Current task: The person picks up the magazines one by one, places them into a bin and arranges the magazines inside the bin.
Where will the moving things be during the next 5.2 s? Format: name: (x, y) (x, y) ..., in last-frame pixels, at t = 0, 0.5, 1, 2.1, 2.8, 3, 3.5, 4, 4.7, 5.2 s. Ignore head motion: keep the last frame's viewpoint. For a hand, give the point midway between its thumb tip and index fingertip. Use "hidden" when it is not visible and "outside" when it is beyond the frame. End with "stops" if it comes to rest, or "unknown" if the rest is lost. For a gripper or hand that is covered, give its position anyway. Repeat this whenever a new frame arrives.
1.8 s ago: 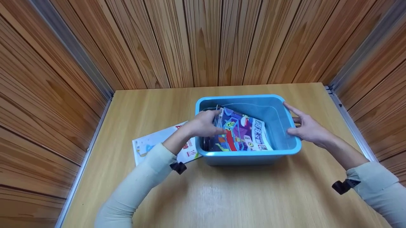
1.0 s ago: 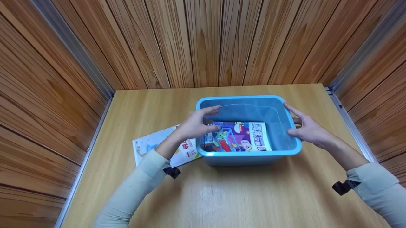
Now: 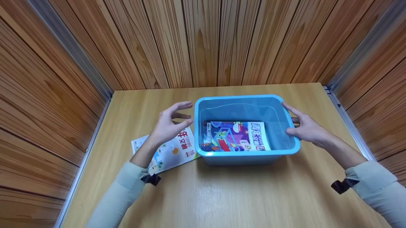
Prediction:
white magazine with red title: (166, 151) (166, 151) (166, 151) (166, 151) (166, 151) (166, 151) (168, 148) (171, 147) (173, 148) (175, 146)
left hand: (195, 112) (179, 114) (160, 117) (146, 124) (150, 142) (151, 144) (153, 146) (154, 143) stops

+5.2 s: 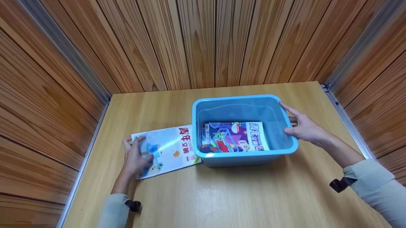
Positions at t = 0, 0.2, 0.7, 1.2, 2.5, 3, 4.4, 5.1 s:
white magazine with red title: (166, 151) (167, 151) (167, 149) (166, 144) (162, 137) (155, 136) (138, 120) (144, 111)
left hand: (152, 145) (150, 146) (146, 147) (145, 141) (139, 136) (131, 135) (109, 124) (113, 117)

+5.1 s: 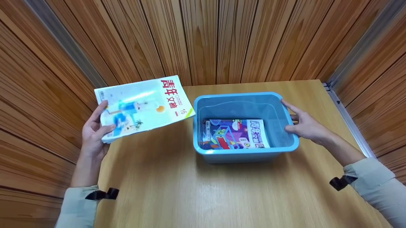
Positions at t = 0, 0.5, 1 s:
white magazine with red title: (145, 107) (160, 106) (161, 106)
left hand: (114, 113) (130, 109) (130, 108)
right hand: (285, 114) (285, 114) (270, 105)

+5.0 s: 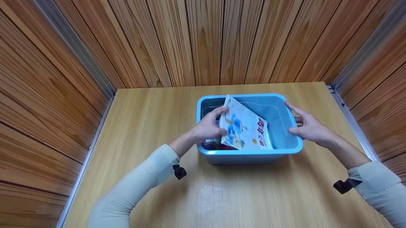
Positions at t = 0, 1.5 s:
white magazine with red title: (245, 127) (239, 135)

